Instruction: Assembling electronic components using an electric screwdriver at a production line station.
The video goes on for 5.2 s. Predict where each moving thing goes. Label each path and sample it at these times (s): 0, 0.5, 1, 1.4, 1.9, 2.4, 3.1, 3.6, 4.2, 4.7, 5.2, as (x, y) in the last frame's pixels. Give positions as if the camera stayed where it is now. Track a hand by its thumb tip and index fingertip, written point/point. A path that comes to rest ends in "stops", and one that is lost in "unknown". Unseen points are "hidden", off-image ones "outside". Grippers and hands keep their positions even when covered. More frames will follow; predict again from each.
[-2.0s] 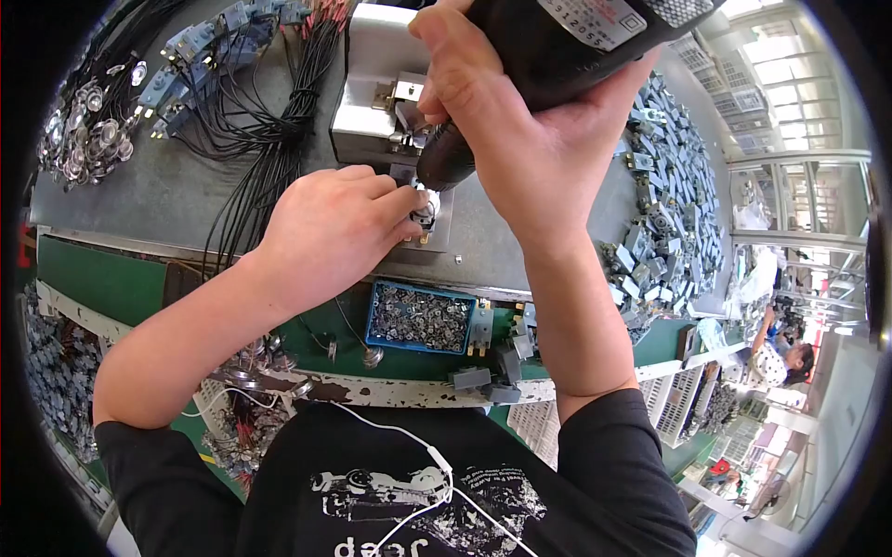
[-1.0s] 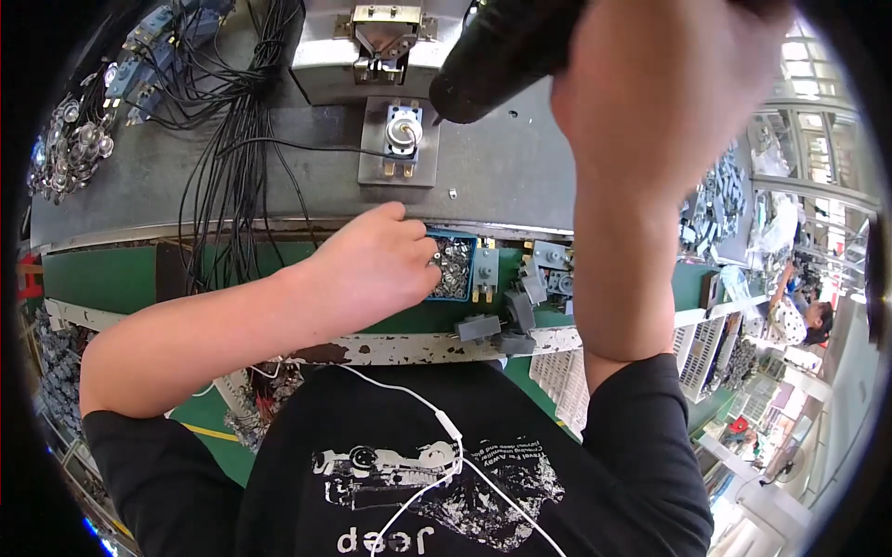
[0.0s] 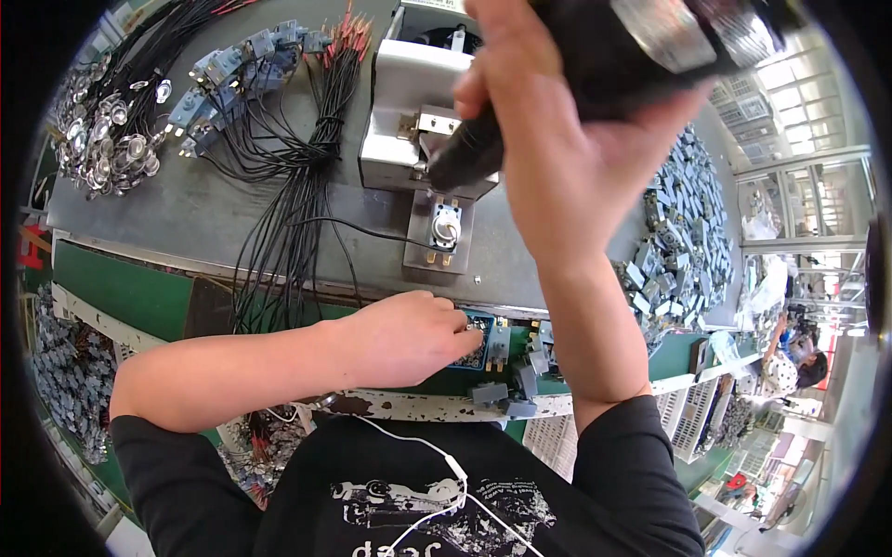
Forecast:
black electric screwdriver: (606, 63) (586, 137) (671, 177) (664, 175) (579, 129) (594, 138) (606, 72) stops
blue-gray switch housing: (445, 230) (449, 228) (439, 235) (441, 236) (441, 247) (438, 248) (291, 88) hidden hidden hidden hidden
metal disc sensor with black lead: (446, 227) (456, 227) (441, 233) (444, 230) (438, 239) (432, 239) (265, 111) hidden hidden hidden hidden
blue-gray switch housing: hidden hidden hidden hidden hidden hidden hidden (558, 209) (448, 228) stops
metal disc sensor with black lead: (396, 368) (396, 368) (396, 368) (396, 368) (396, 368) (396, 368) (396, 368) (396, 368) (433, 377) (471, 317) (517, 242)
left hand: (441, 352)/(447, 343) (434, 240)/(439, 235) (435, 249)/(426, 231) (439, 250)/(436, 218) (433, 252)/(432, 207) (438, 249)/(439, 207) (278, 107)/(267, 51) (306, 241)/(321, 210) (368, 321)/(385, 305) (404, 276)/(426, 260) (402, 253)/(435, 235)
right hand: (465, 35)/outside (571, 94)/(612, 68) (562, 154)/(595, 119) (547, 140)/(571, 103) (445, 125)/(477, 88) (461, 126)/(473, 93) (629, 160)/(691, 132) (576, 201)/(573, 150) (442, 258)/(447, 196) (485, 313)/(473, 280) (497, 253)/(518, 203)

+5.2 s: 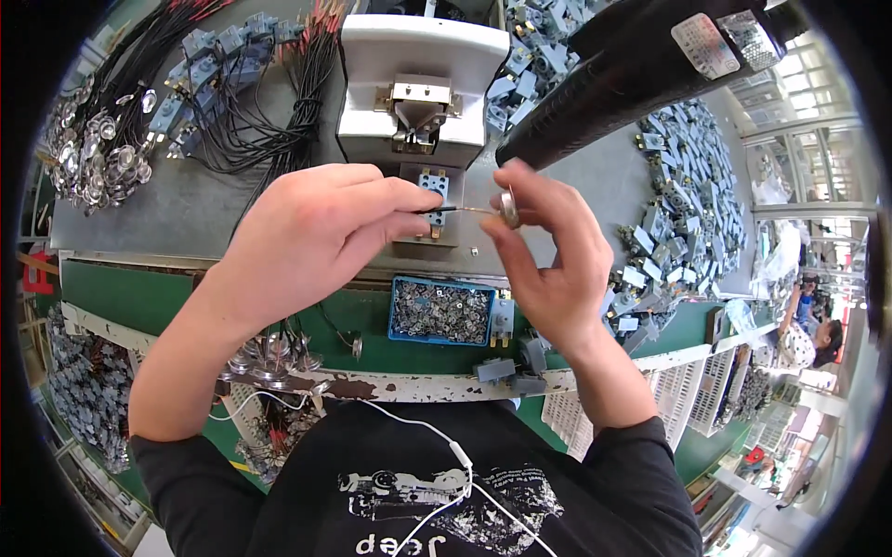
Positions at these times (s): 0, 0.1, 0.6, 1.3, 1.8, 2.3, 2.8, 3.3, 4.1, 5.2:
black electric screwdriver: (634, 70) (634, 70) (634, 70) (634, 70) (634, 70) (554, 84) (459, 47) (571, 54) (535, 50) (515, 132)
metal disc sensor with black lead: (509, 209) (501, 198) (480, 244) (426, 280) (432, 200) stops
left hand: (388, 229)/(420, 208) (396, 244)/(422, 218) (388, 241)/(422, 236) (387, 328)/(404, 324) (419, 219)/(416, 204) (418, 218)/(413, 202) (426, 227)/(417, 208) (426, 227)/(418, 207) (425, 225)/(414, 202) (424, 258)/(432, 236)
right hand: (487, 222)/(503, 167) (491, 209)/(507, 158) (470, 266)/(445, 213) (423, 310)/(402, 285) (649, 175)/(651, 106) outside outside outside (412, 39)/outside (522, 58)/(630, 12)

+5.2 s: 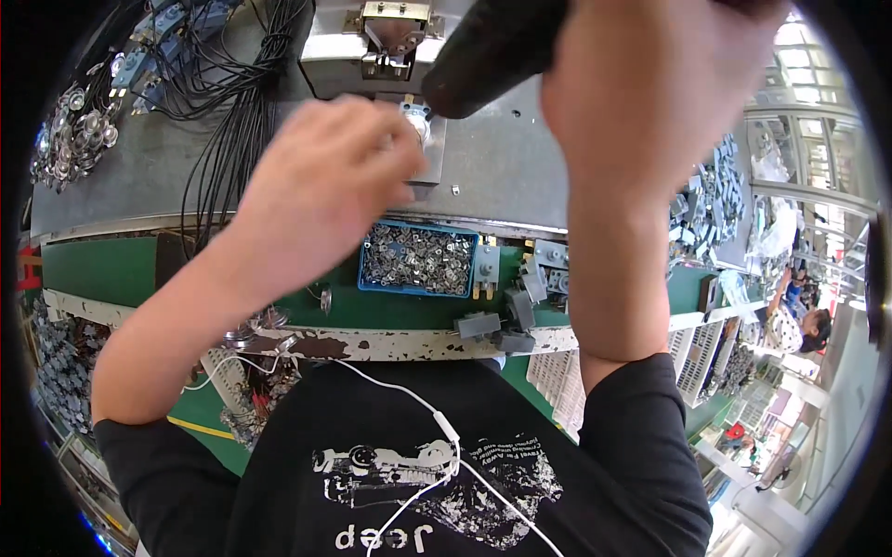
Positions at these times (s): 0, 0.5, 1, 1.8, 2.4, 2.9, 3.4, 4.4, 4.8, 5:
black electric screwdriver: (502, 53) outside outside (674, 52) (581, 3) (579, 5) (623, 8) outside stops
blue-gray switch housing: (417, 125) (417, 125) (417, 125) (407, 147) (402, 158) (402, 157) (399, 154) outside hidden hidden
metal disc sensor with black lead: (417, 131) (417, 131) (417, 131) (402, 143) (391, 144) (393, 143) (400, 144) hidden hidden hidden
blue-gray switch housing: hidden hidden hidden hidden hidden hidden hidden (675, 148) (503, 159) (404, 159)
left hand: (395, 201)/(404, 175) (405, 280)/(408, 271) (377, 232)/(402, 221) (403, 164)/(399, 131) (400, 166)/(399, 123) (402, 171)/(406, 127) (408, 172)/(408, 124) unknown

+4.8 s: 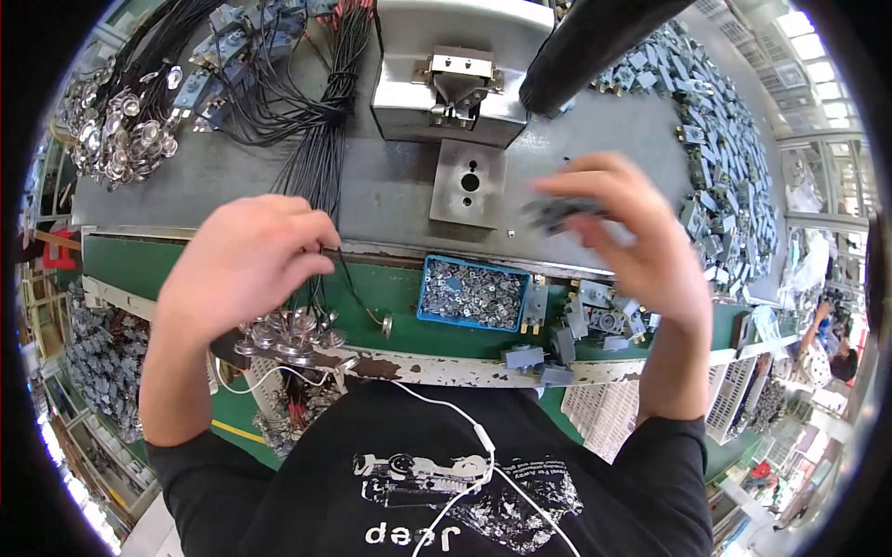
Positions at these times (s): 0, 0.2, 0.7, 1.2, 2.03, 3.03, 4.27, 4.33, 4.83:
black electric screwdriver: (592, 42) (592, 42) (592, 42) (592, 42) (592, 42) (592, 42) (648, 92) (655, 85) outside
blue-gray switch housing: (562, 213) (476, 205) (481, 185) (477, 177) (477, 177) (477, 177) (485, 176) (479, 175) (470, 174)
metal disc sensor with black lead: (386, 326) (390, 324) (457, 305) (463, 287) (478, 244) (455, 262) (479, 181) (475, 181) (472, 183)
left hand: (320, 261)/(314, 243) (346, 285)/(349, 275) (392, 282)/(397, 272) (422, 273)/(431, 261) (400, 211)/(432, 205) (419, 279)/(431, 289) (454, 198)/(464, 181) (452, 201)/(459, 183) (458, 200)/(457, 183)
right hand: (580, 217)/(556, 171) (489, 218)/(448, 177) (482, 213)/(471, 161) (490, 292)/(484, 261) (488, 217)/(458, 204) (448, 275)/(436, 246) outside outside outside

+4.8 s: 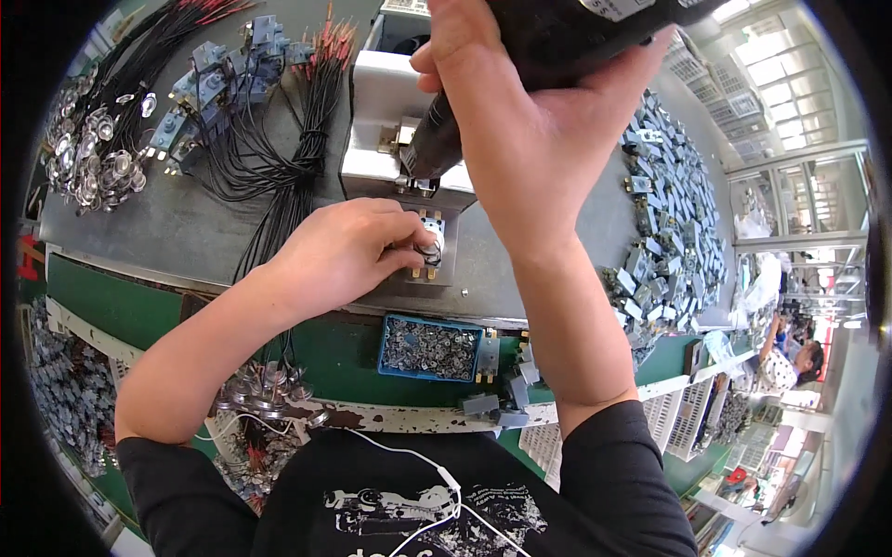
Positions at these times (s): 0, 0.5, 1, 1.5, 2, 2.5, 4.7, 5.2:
black electric screwdriver: (537, 49) (560, 69) (581, 102) (551, 100) (529, 123) (551, 163) hidden hidden
blue-gray switch housing: (429, 242) (437, 243) (436, 245) (432, 250) (428, 255) (434, 252) (434, 267) (436, 265)
left hand: (416, 261)/(414, 243) (419, 259)/(422, 244) (411, 256)/(420, 241) (412, 258)/(413, 241) (414, 262)/(418, 249) (407, 364)/(410, 360) (419, 263)/(415, 238) (423, 263)/(419, 231)
right hand: outside (483, 46)/(687, 22) (472, 71)/(564, 27) (432, 96)/(471, 63) (417, 144)/(469, 69) (541, 125)/(626, 79) unknown

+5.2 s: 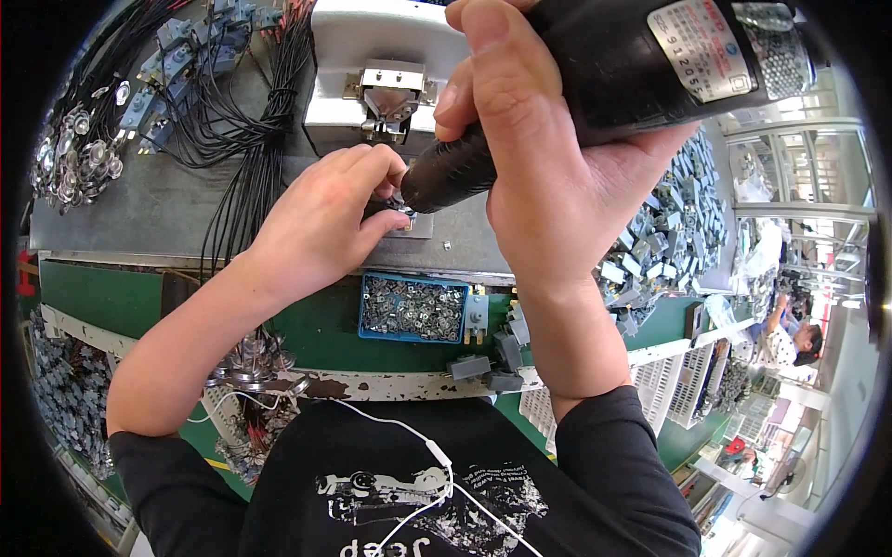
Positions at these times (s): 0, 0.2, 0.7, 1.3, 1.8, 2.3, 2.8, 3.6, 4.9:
black electric screwdriver: hidden hidden (401, 109) (448, 92) (579, 72) (601, 142) (543, 37) stops
metal disc sensor with black lead: (399, 205) (397, 206) (400, 202) (404, 214) (388, 197) (390, 226) hidden hidden hidden
left hand: (396, 217)/(389, 182) (393, 218)/(390, 179) (394, 219)/(383, 182) (398, 227)/(389, 189) (402, 215)/(403, 165) (384, 246)/(406, 206) (166, 35)/(176, 16) (263, 274)/(245, 174) (236, 258)/(243, 208)

